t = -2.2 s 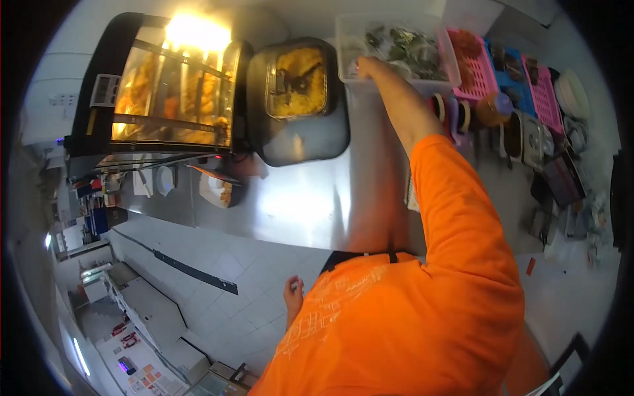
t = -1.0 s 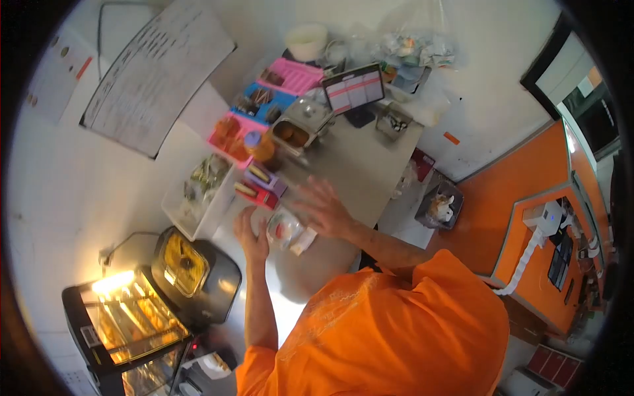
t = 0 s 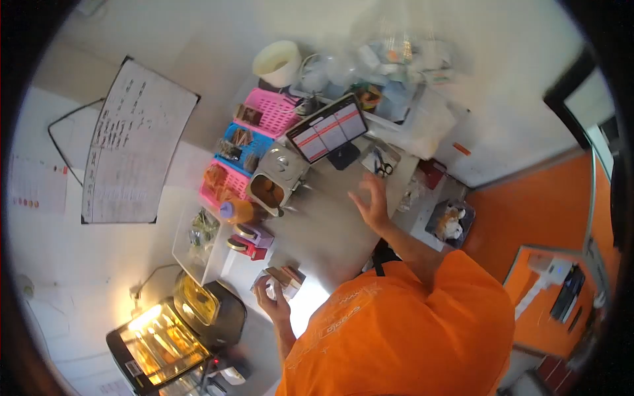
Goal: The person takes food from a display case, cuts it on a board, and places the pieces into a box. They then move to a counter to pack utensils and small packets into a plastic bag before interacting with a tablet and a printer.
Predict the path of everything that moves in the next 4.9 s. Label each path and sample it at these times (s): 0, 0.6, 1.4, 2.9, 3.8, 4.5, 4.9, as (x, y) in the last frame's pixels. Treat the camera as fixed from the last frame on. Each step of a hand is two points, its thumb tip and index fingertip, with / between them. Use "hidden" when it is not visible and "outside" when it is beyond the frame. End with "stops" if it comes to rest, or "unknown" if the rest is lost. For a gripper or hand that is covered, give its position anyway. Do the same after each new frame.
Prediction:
left hand: (276, 284)/(271, 278) (411, 336)/(418, 332) (538, 357)/(547, 346) (566, 339)/(570, 332) unknown
right hand: (356, 192)/(362, 183) (418, 344)/(420, 341) outside/(459, 394) unknown

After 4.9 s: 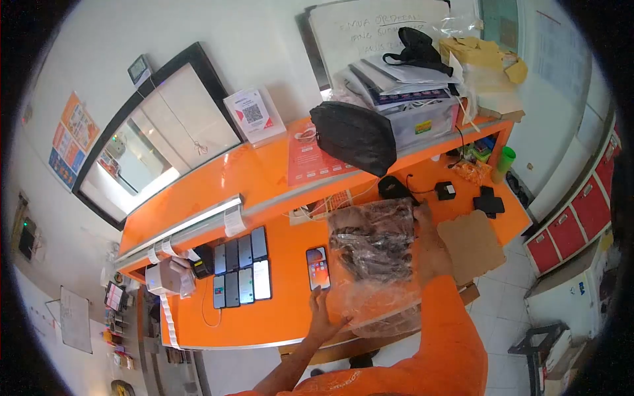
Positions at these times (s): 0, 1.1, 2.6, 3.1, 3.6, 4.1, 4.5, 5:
pair of wrapped dark spoons: hidden hidden hidden hidden hidden hidden (317, 374) (213, 342)
left hand: (349, 314)/(328, 290) (337, 279)/(342, 272) (341, 300)/(338, 283) (378, 333)/(381, 313) (340, 348)/(332, 325) outside/(248, 385) outside (172, 374)/(175, 368)
right hand: (413, 201)/(418, 196) (414, 270)/(402, 258) (371, 288)/(379, 274) (356, 282)/(360, 270) (385, 290)/(392, 280) (378, 333)/(380, 326) (318, 380)/(329, 380) (220, 348)/(226, 350)

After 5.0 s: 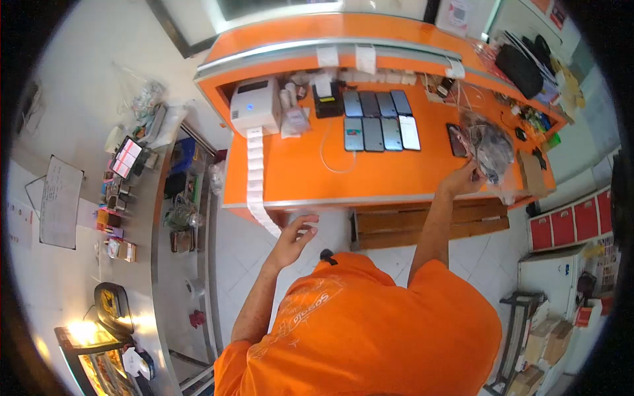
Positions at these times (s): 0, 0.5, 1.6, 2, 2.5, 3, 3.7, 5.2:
pair of wrapped dark spoons: (472, 150) (219, 203) (120, 227) (105, 212) (96, 243) (125, 272) (132, 266) (132, 266)
flat clear plastic pack with blue print: hidden hidden hidden hidden hidden hidden (106, 174) (119, 127)
left hand: (314, 232)/(316, 220) (193, 203)/(213, 189) (119, 223)/(121, 223) (102, 207)/(106, 205) (94, 241)/(97, 240) (121, 272)/(125, 271) (91, 209)/(90, 209) (114, 160)/(115, 160)
right hand: (475, 159)/(474, 164) (226, 201)/(231, 198) (139, 137)/(143, 134) (144, 124)/(148, 120) (119, 152)/(120, 146) (111, 235)/(111, 236) (107, 180)/(109, 175) (121, 141)/(120, 133)

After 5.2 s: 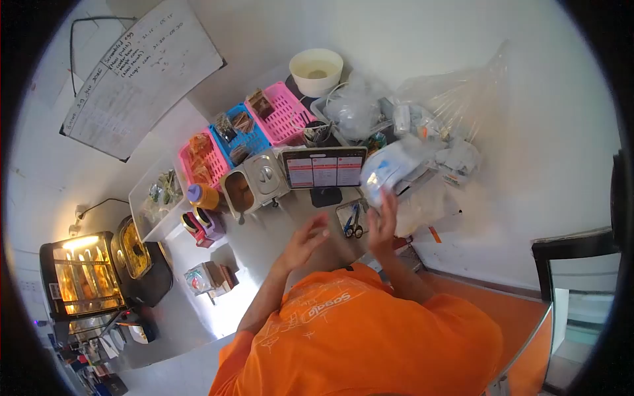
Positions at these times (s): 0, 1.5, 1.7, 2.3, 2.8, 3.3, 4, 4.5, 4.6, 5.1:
flat clear plastic pack with blue print: (388, 170) (284, 261) (289, 252) (283, 262) (270, 271) (267, 264) stops
large clear bag of white packets: (444, 142) (426, 127) (439, 165) (437, 135) (428, 130) stops
crumpled clear plastic bag: (357, 109) (357, 109) (357, 109) (357, 109) (353, 90) (260, 186) (171, 269) (166, 275) stops
bluish-white pack of plastic bags: hidden hidden hidden hidden hidden hidden (392, 157) (401, 160) (404, 164) (407, 157)
left hand: (324, 234)/(321, 215) (283, 271)/(278, 268) (288, 264)/(283, 259) (284, 273)/(279, 270) (273, 278)/(266, 277) (248, 240)/(252, 217) (162, 269)/(153, 266) (183, 263)/(177, 258) (196, 253)/(192, 248) (394, 187)/(391, 173)
right hand: (369, 210)/(381, 191) (491, 132)/(493, 126) (480, 147)/(485, 132) (395, 123)/(400, 102) (363, 84)/(364, 84) (280, 238)/(271, 229) (391, 175)/(395, 160) (407, 168)/(407, 155) (413, 169)/(411, 157) (437, 164)/(432, 159)

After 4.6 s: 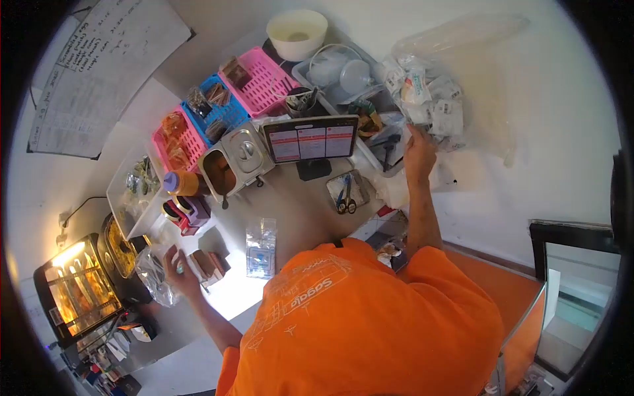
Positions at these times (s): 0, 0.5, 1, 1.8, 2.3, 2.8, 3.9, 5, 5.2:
bunch of wrapped dark cutlery: hidden hidden hidden (313, 213) (274, 236) (267, 233) (405, 173) hidden hidden
bluish-white pack of plastic bags: (403, 137) (408, 132) (403, 137) (397, 146) (394, 151) stops
flat white pack with red edge: hidden hidden hidden hidden hidden hidden (464, 193) (395, 141) (392, 136)
left hand: (181, 251)/(176, 246) (390, 159)/(385, 143) (384, 162)/(385, 156) (299, 236)/(300, 221) (277, 251)/(273, 238) (271, 249)/(266, 238) (395, 179)/(391, 170) (382, 144)/(377, 139) (380, 143)/(374, 138)
right hand: (411, 141)/(410, 127) (441, 139)/(435, 133) (418, 155)/(416, 150) (381, 145)/(382, 142) (366, 114)/(371, 113) (356, 81)/(363, 78) (481, 193)/(475, 168) (401, 136)/(402, 135) (398, 139)/(400, 137)

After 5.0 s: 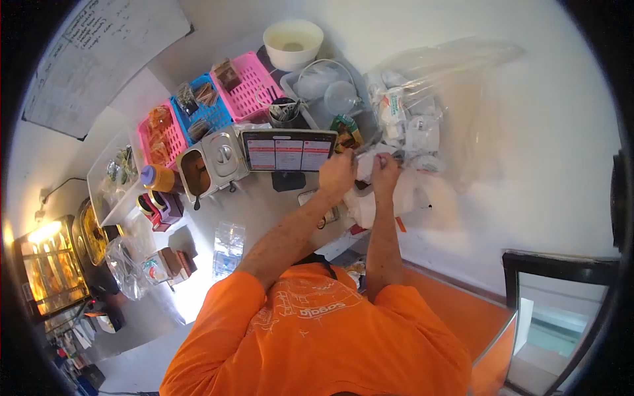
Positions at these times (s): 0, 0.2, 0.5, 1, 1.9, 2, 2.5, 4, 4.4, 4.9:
bunch of wrapped dark cutlery: hidden hidden (378, 173) (363, 193) (218, 242) (218, 246) (247, 227) (242, 233) (242, 233) hidden
small clear plastic bag: hidden hidden hidden (375, 204) (235, 263) (237, 263) (279, 237) (323, 366) outside outside
left hand: (357, 163)/(352, 158) (355, 162)/(350, 156) (375, 181)/(366, 168) (349, 211)/(348, 196) (224, 250)/(228, 251) (225, 254)/(229, 254) (257, 236)/(267, 232) (316, 360)/(331, 352) outside outside
right hand: (378, 157)/(379, 155) (374, 160)/(377, 157) (377, 175)/(379, 172) (390, 173)/(395, 164) (235, 231)/(236, 225) (237, 235)/(239, 226) (440, 276)/(440, 267) (340, 372)/(344, 366) outside outside

